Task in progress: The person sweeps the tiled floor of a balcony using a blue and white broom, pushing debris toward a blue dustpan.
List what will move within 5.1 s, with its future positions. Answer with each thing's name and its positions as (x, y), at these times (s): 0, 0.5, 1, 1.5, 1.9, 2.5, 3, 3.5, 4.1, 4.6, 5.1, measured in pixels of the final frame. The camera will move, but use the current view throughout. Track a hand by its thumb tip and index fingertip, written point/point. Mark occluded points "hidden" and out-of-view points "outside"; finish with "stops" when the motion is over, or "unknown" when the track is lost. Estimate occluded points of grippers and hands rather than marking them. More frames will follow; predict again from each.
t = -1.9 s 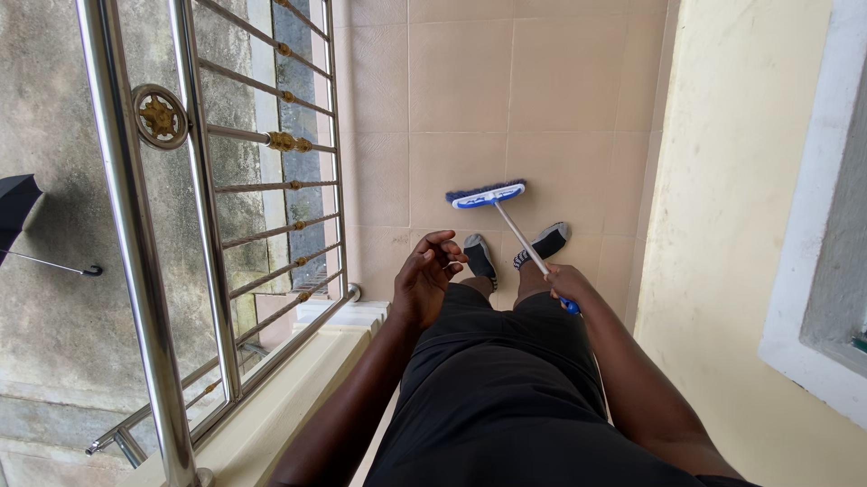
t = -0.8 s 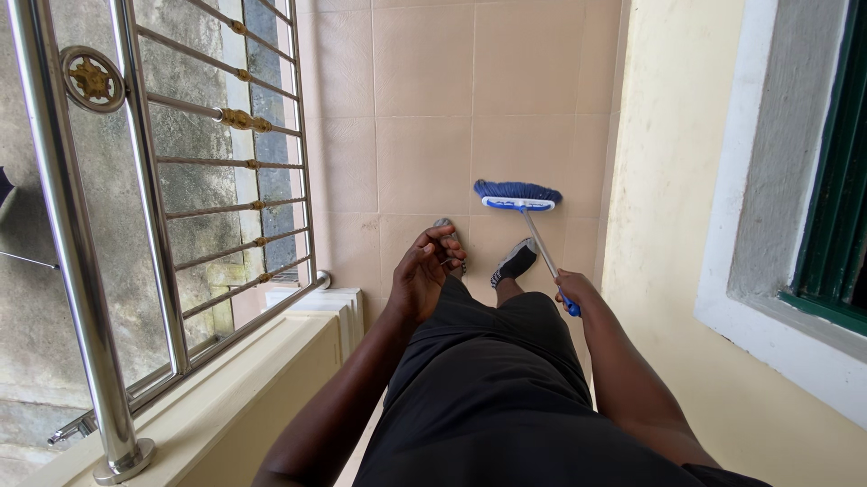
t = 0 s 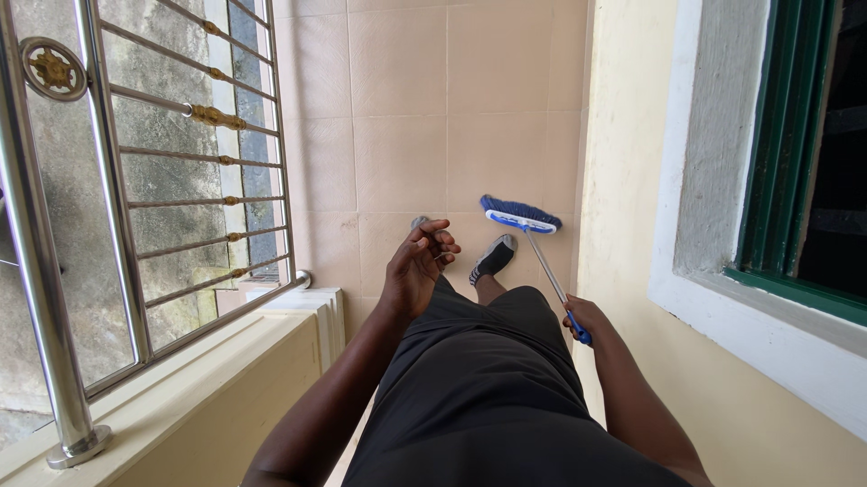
blue and white broom with metal handle: (538, 253) (559, 213) (520, 248) (491, 238) (445, 250) (357, 253) (320, 242) (337, 232) (315, 232) (305, 233) (293, 217)
left hand: (423, 241)/(445, 223) (436, 252)/(457, 235) (397, 259)/(417, 238) (346, 289)/(364, 262) (295, 305)/(314, 278) (169, 298)/(194, 275) (146, 294)/(173, 270) (157, 294)/(183, 269) (156, 323)/(181, 298) (123, 352)/(148, 327) (116, 372)/(141, 347)
right hand: (565, 302)/(567, 291) (567, 261)/(571, 250) (541, 301)/(548, 279) (496, 286)/(490, 281) (459, 292)/(454, 288) (361, 291)/(363, 284) (331, 281)/(332, 275) (350, 272)/(351, 269) (370, 285)/(372, 267) (338, 284)/(345, 281) (320, 261)/(325, 261)

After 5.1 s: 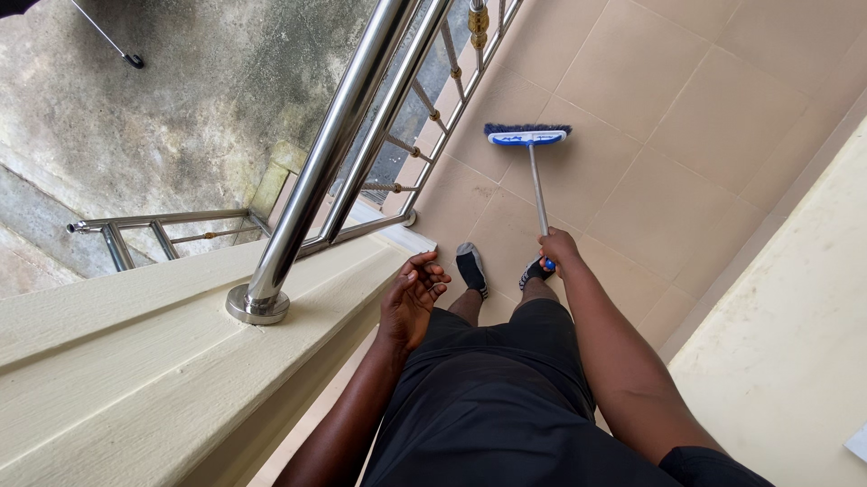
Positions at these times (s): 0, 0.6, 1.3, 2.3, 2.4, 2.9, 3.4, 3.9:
blue and white broom with metal handle: (536, 179) (510, 222) (486, 215) (458, 224) (448, 221) (447, 230) (473, 244) (479, 231)
left hand: (413, 272)/(433, 254) (394, 272)/(415, 253) (376, 299)/(394, 277) (408, 351)/(416, 323) (409, 353)/(417, 325) (403, 375)/(411, 345) (390, 393)/(398, 361) (395, 405)/(401, 369)
right hand: (539, 237)/(538, 238) (539, 285)/(535, 277) (524, 262)/(517, 259) (517, 241)/(510, 229) (504, 240)/(497, 226) (503, 236)/(493, 225) (546, 257)/(556, 258) (563, 254)/(558, 245)

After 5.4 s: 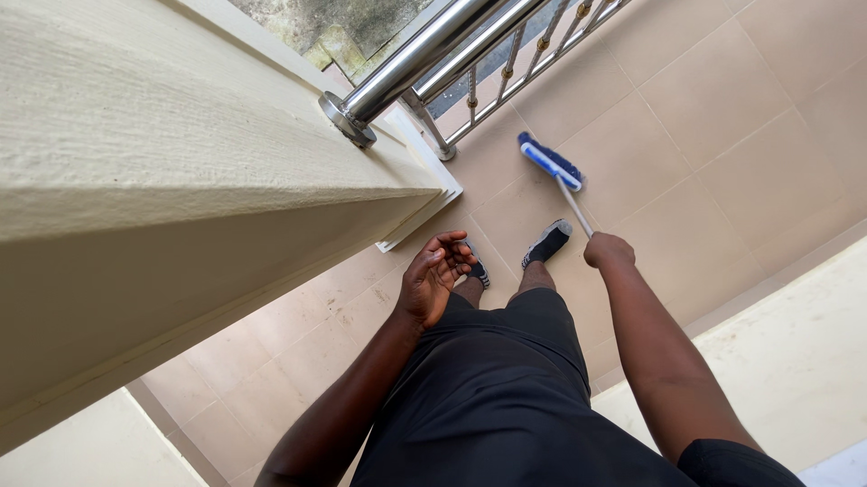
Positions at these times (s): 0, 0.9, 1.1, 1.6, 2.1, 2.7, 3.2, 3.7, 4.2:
blue and white broom with metal handle: (570, 200) (548, 247) (571, 240) (579, 279) (613, 288) (645, 309) (684, 314) (682, 348) (703, 332)
left hand: (441, 252)/(463, 235) (454, 247)/(479, 235) (468, 247)/(493, 234) (533, 278)/(553, 266) (588, 309)/(607, 297) (631, 326)/(646, 313) (685, 347)/(697, 332) (731, 357)/(739, 347) (798, 321)/(806, 315)
right hand: (601, 252)/(599, 241) (598, 295)/(584, 281) (626, 304)/(610, 279) (607, 333)/(599, 326) (629, 342)/(624, 337) (663, 374)/(657, 352) (703, 397)/(698, 371) (695, 425)/(690, 421) (712, 396)/(700, 390)

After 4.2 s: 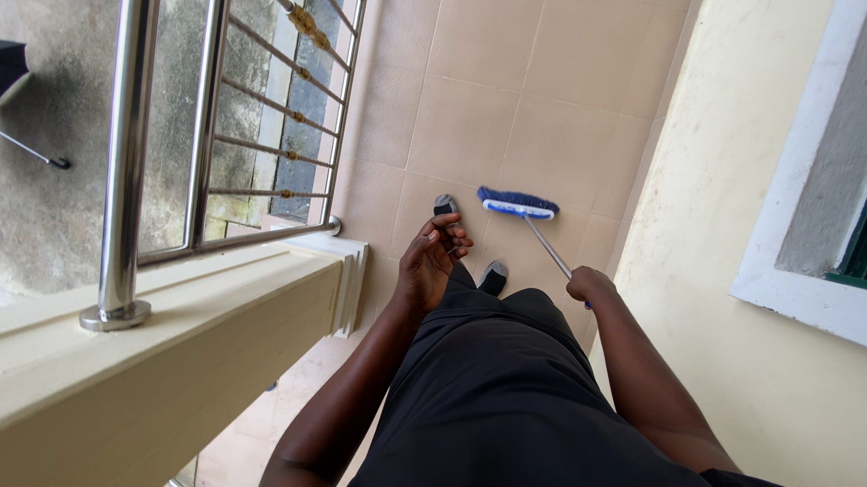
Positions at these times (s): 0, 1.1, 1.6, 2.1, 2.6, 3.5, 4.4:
blue and white broom with metal handle: (540, 238) (523, 130) (527, 107) (557, 37) outside outside outside
left hand: (433, 233)/(457, 216) (367, 29)/(400, 24) outside outside outside outside outside
right hand: (580, 286)/(577, 285) (544, 202)/(543, 193) (555, 172)/(549, 152) (597, 89)/(586, 83) (605, 13)/(602, 15) outside outside

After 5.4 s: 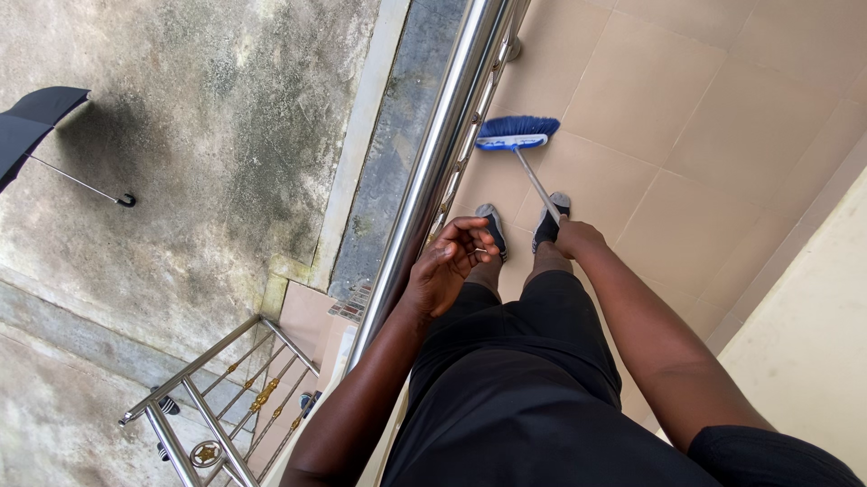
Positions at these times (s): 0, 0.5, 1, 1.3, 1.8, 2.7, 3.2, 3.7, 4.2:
blue and white broom with metal handle: (531, 174) (537, 183) (527, 198) (512, 235) (497, 238) (483, 331) (487, 342) (478, 342) (476, 363)
left hand: (453, 243)/(484, 222) (424, 253)/(467, 230) (409, 306)/(454, 269) (426, 352)/(463, 311) (431, 416)/(458, 374) outside/(419, 467) outside/(402, 486) outside outside
right hand: (570, 240)/(567, 211) (579, 245)/(572, 219) (577, 265)/(566, 238) (563, 278)/(553, 257) (568, 296)/(551, 270) (535, 366)/(527, 344) (535, 382)/(529, 364) (524, 386)/(520, 368) (532, 409)/(523, 386)

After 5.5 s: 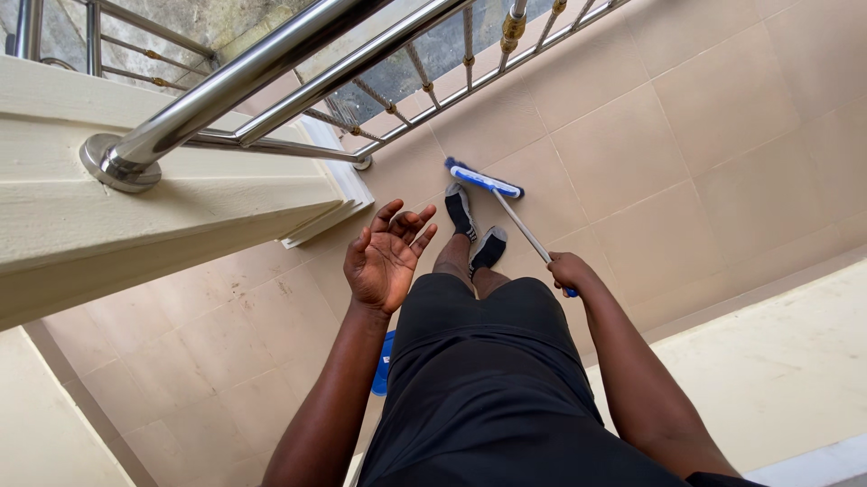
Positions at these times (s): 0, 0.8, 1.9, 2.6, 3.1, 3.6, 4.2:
blue and white broom with metal handle: (513, 216) (471, 218) (418, 183) (418, 221) (479, 207) (515, 205) (533, 202)
left hand: (364, 230)/(400, 203) (316, 263)/(345, 232) (246, 238)/(281, 213) (236, 217)/(278, 194) (249, 180)/(291, 158) (326, 155)/(370, 142) (430, 64)/(472, 62)
right hand: (549, 263)/(545, 259) (508, 265)/(508, 252) (454, 231)/(455, 217) (455, 278)/(459, 283) (494, 289)/(507, 284) (526, 289)/(532, 279) (533, 278)/(534, 277)

